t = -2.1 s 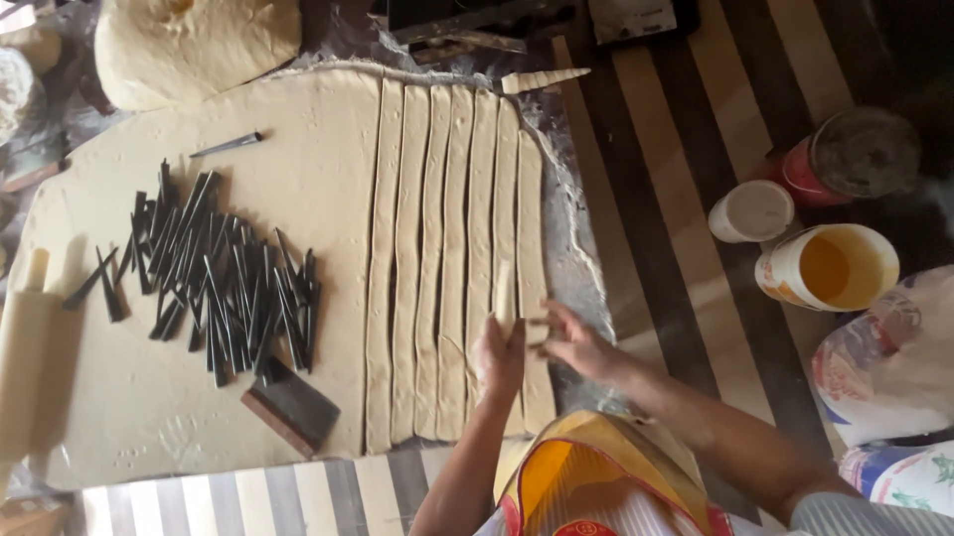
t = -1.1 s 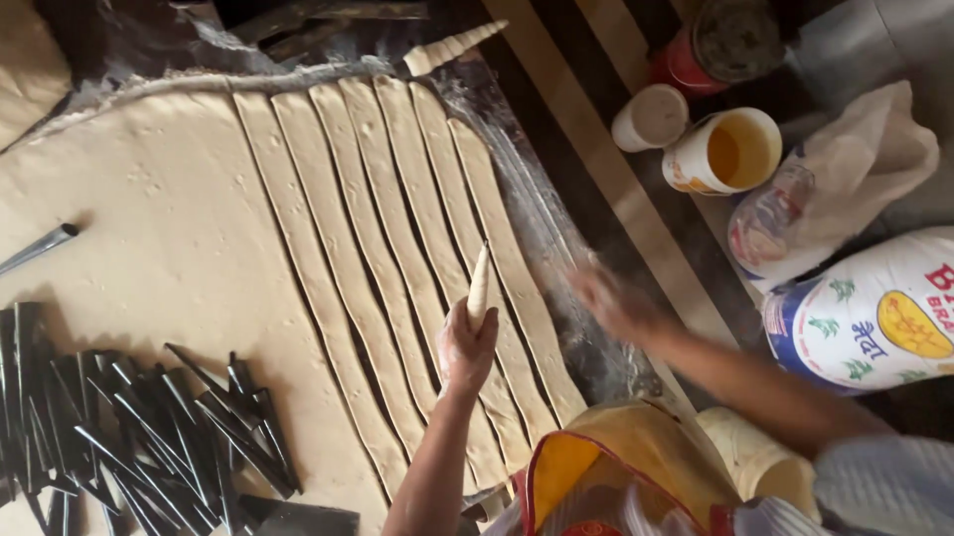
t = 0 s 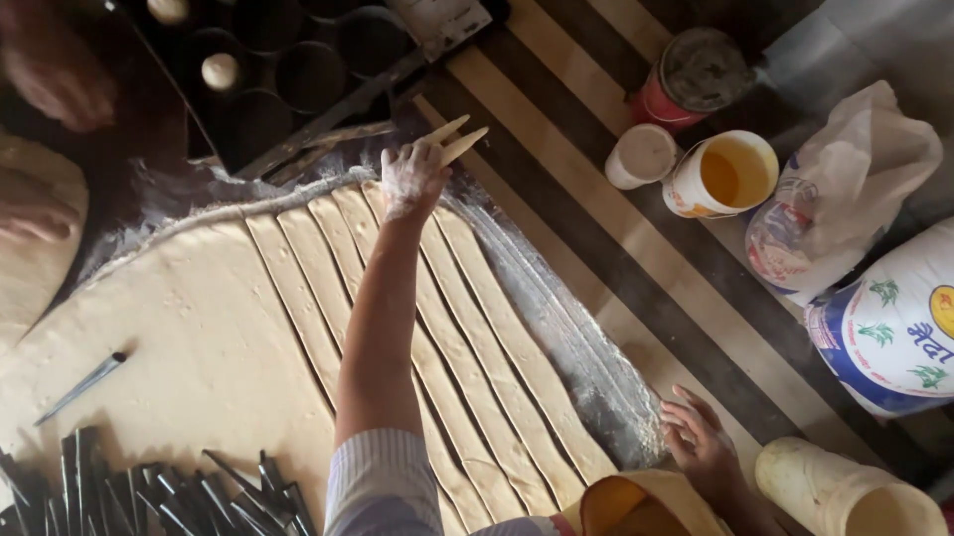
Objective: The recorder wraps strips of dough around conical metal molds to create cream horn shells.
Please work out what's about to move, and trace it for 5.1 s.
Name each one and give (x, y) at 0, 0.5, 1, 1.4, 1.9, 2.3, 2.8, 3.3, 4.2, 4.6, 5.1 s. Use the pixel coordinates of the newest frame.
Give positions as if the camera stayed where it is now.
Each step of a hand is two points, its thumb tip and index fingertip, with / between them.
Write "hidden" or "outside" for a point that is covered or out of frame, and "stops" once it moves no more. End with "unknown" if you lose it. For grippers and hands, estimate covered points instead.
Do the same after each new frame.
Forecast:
dough-wrapped cone mold: (459, 146) (428, 137) stops
conical metal mold: hidden hidden hidden (244, 530) (551, 429) (582, 463) (563, 471) (524, 449) (545, 454) (541, 442) (535, 444)
long dough strip: (525, 350) (508, 327) (503, 328) (542, 393) (564, 423) (589, 459) (587, 468) (575, 450) stops
left hand: (448, 169)/(437, 147) (447, 328)/(434, 312) (290, 526)/(275, 525) (234, 492)/(222, 500) (554, 488)/(540, 460) (594, 515)/(576, 496) (568, 523)/(558, 492) (523, 501)/(516, 475) (544, 506)/(538, 476) (525, 499)/(525, 477) (498, 496)/(506, 480)
right hand: (668, 429)/(666, 407) (484, 243)/(480, 229) (478, 200)/(486, 198) (563, 351)/(546, 358) (569, 371)/(557, 375) (596, 413)/(575, 406) (567, 405)/(544, 401) (555, 399)/(536, 394) (556, 405)/(536, 393) (563, 395)/(540, 380) (558, 411)/(546, 408)

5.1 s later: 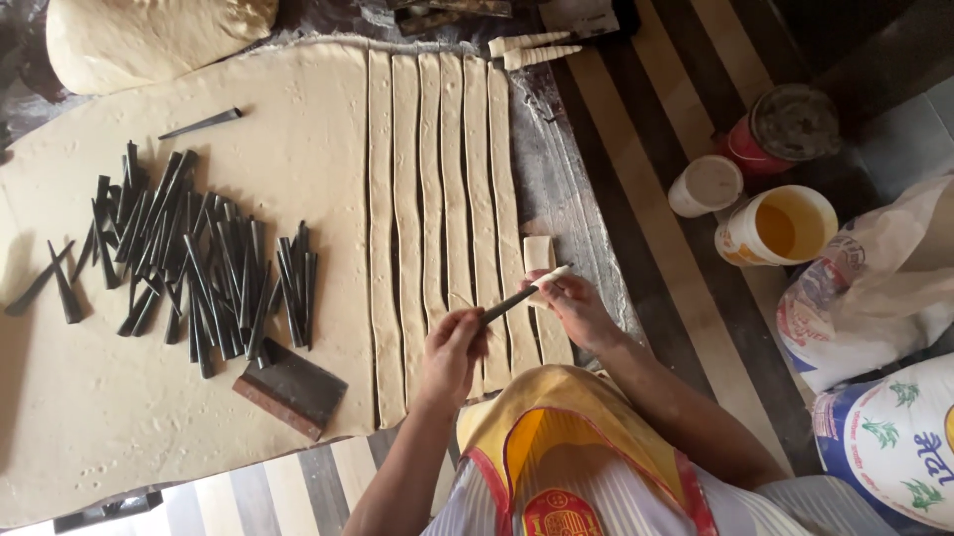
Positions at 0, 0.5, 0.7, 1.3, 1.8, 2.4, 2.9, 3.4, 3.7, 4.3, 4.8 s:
conical metal mold: (516, 299) (517, 298) (518, 294) (530, 290) (538, 290) (548, 300) (550, 298) (551, 295) (555, 294) (563, 294) (564, 287)
long dough strip: (543, 290) (544, 291) (541, 295) (537, 299) (540, 303) (542, 289) (538, 287) (537, 284) (541, 284) (543, 294) (545, 323)
left hand: (471, 319)/(482, 315) (468, 312)/(478, 312) (470, 306)/(480, 302) (478, 302)/(486, 296) (482, 306)/(489, 296) (487, 312)/(500, 308) (493, 310)/(502, 306) (494, 309)/(505, 308) (497, 310)/(505, 310) (507, 310)/(507, 302) (509, 310)/(508, 306)
right hand: (545, 285)/(537, 281) (538, 292)/(530, 281) (540, 290)/(531, 280) (540, 293)/(530, 284) (540, 300)/(532, 289) (540, 309)/(531, 293) (535, 312)/(526, 298) stops

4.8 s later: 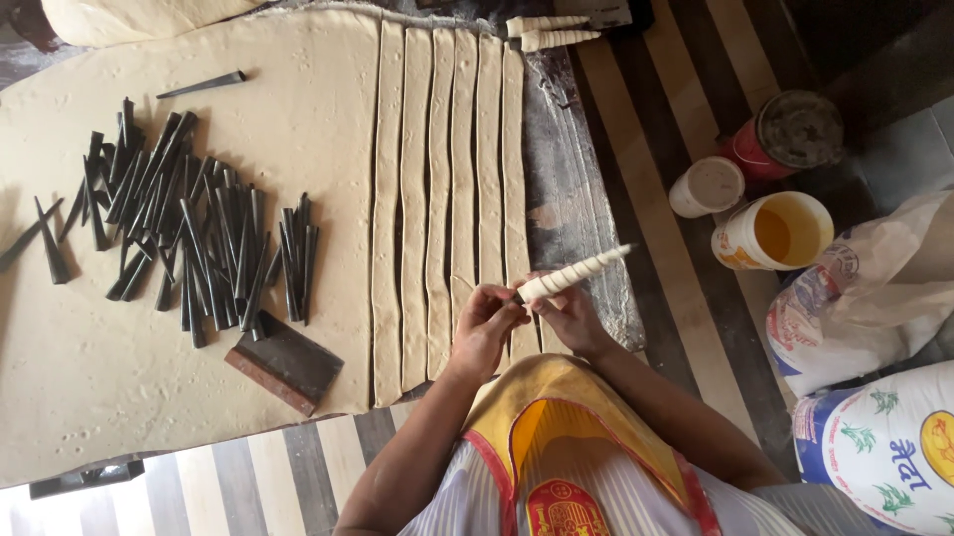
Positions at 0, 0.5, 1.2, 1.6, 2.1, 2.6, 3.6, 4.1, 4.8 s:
conical metal mold: (566, 277) (566, 278) (563, 271) (540, 288) (504, 249) (587, 211) (536, 38) stops
long dough strip: (544, 313) (547, 317) (548, 320) (542, 325) (535, 331) (562, 320) (555, 324) (523, 307) (532, 307)
left hand: (509, 297)/(508, 293) (512, 301)/(508, 294) (511, 301)/(511, 298) (541, 314)/(521, 277) (497, 269)/(487, 261) (569, 250)/(553, 220) (516, 131)/(506, 105) (274, 258)/(257, 245) (285, 230)/(274, 228)
right hand: (532, 301)/(529, 281) (532, 302)/(526, 285) (533, 302)/(527, 292) (521, 325)/(516, 313) (524, 322)/(515, 311) (553, 268)/(547, 264) (619, 241)/(609, 236) (503, 286)/(507, 269) (540, 262)/(527, 259)

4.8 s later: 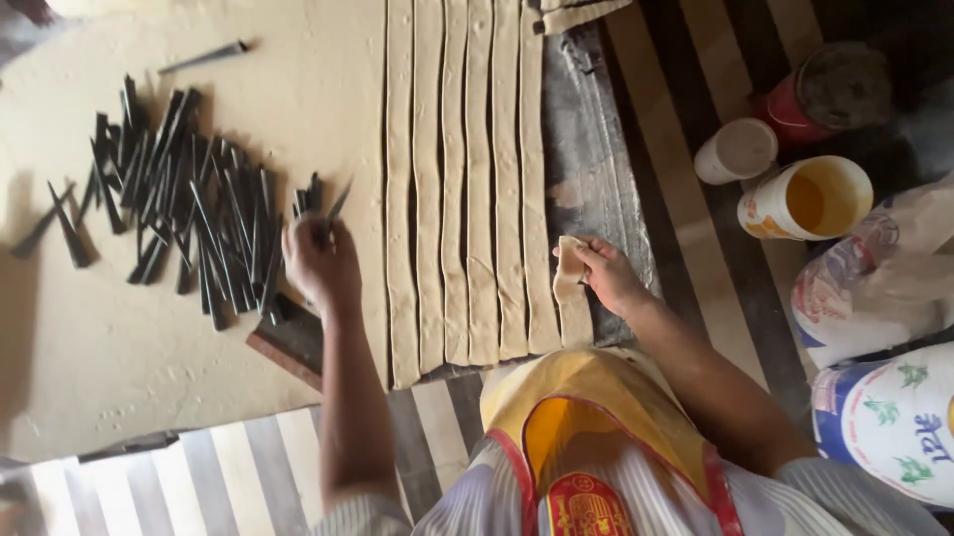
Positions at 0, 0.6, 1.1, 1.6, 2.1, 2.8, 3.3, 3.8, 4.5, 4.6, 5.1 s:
conical metal mold: (331, 213) (540, 280) (542, 281) (548, 275) (553, 271) (563, 268) (570, 266) (580, 264) (587, 271) (585, 269) (596, 280)
long dough strip: (571, 290) (566, 292) (578, 300) (580, 307) (579, 308) (578, 309) stops
left hand: (334, 223)/(324, 221) (521, 309)/(524, 285) (523, 303)/(520, 291) (525, 308)/(533, 295) (536, 307)/(537, 293) (538, 300)/(537, 293) (541, 299)/(535, 295) (528, 289)/(530, 285) stops
right hand: (579, 246)/(566, 242) (570, 257)/(563, 250) (570, 260)/(558, 262) (570, 250)/(557, 243) (566, 260)/(549, 255) (569, 267)/(554, 261) (568, 276)/(552, 272) (572, 277)/(559, 262) (570, 291)/(562, 276) stops

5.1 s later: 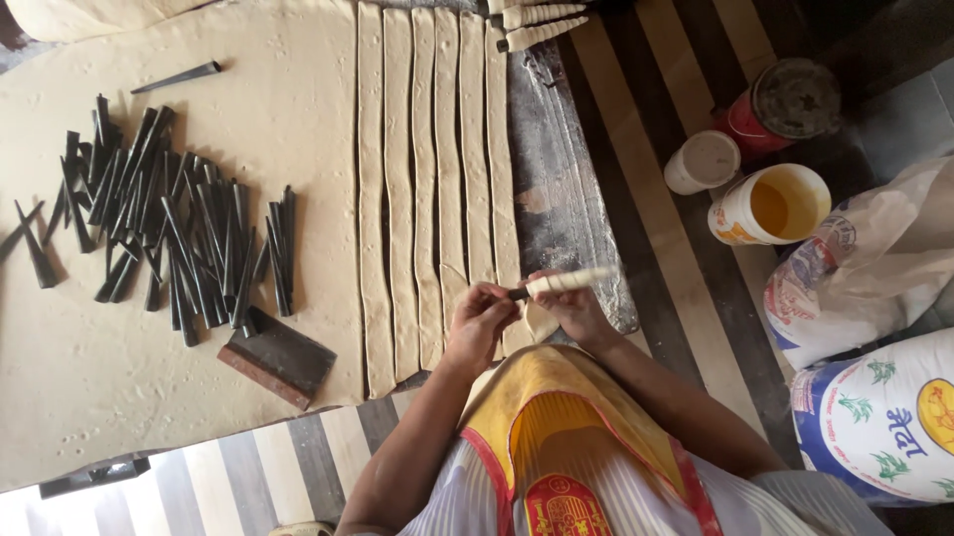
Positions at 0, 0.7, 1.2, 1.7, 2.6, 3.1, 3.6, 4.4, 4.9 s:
conical metal mold: (560, 283) (567, 276) (566, 272) (564, 267) (546, 245) (555, 243) (548, 244) (493, 254) (490, 253)
left hand: (501, 294)/(501, 294) (510, 293)/(514, 292) (508, 293)/(510, 290) (513, 294)/(509, 285) (513, 295)/(505, 292) (523, 295)/(513, 283) (524, 294)/(510, 284) (516, 280)/(501, 277) (490, 276)/(477, 263)
right hand: (536, 298)/(530, 280) (540, 294)/(532, 281) (539, 294)/(534, 275) (537, 287)/(531, 273) (527, 282)/(525, 282) (531, 280)/(528, 276) (532, 283)/(527, 276) (510, 309)/(506, 303) (545, 316)/(532, 303)

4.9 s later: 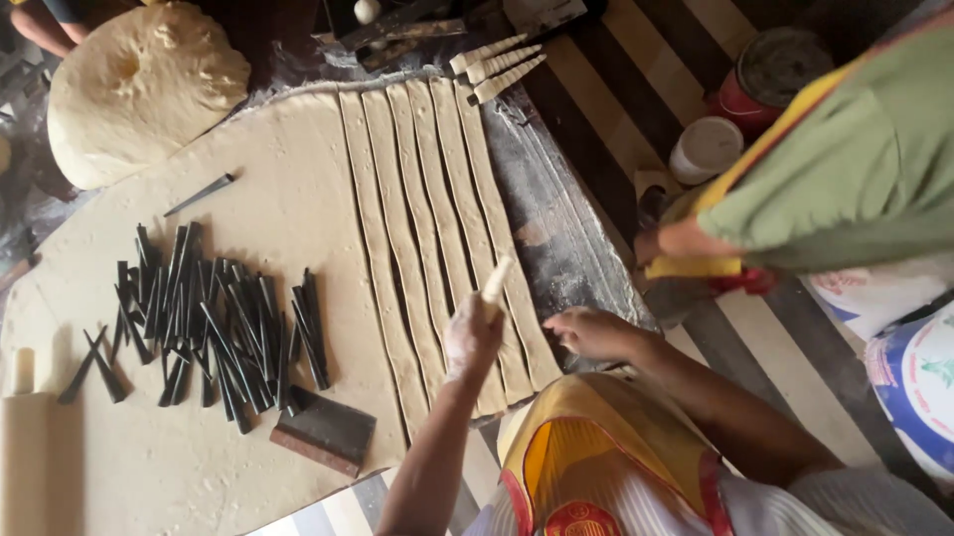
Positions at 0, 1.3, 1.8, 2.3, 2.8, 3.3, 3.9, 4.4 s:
conical metal mold: (493, 287) (504, 265) (565, 302) (587, 301) (635, 319) (709, 328) (696, 288) (684, 281)
wooden-handled dough scraper: (324, 432) (324, 432) (313, 450) (297, 471) (457, 262) (526, 144) (530, 137) (565, 259)
left hand: (498, 309)/(482, 299) (511, 294)/(489, 283) (341, 463)/(304, 470) (298, 483)/(301, 492) (440, 294)/(435, 283) (494, 164)/(494, 158) (498, 164)/(499, 151) (540, 277)/(540, 281)
right hand: (558, 340)/(543, 329) (521, 297)/(508, 297) (563, 317)/(557, 304) (587, 317)/(581, 305) (631, 331)/(625, 320) (698, 334)/(693, 326) (687, 299)/(684, 289) (678, 290)/(672, 283)

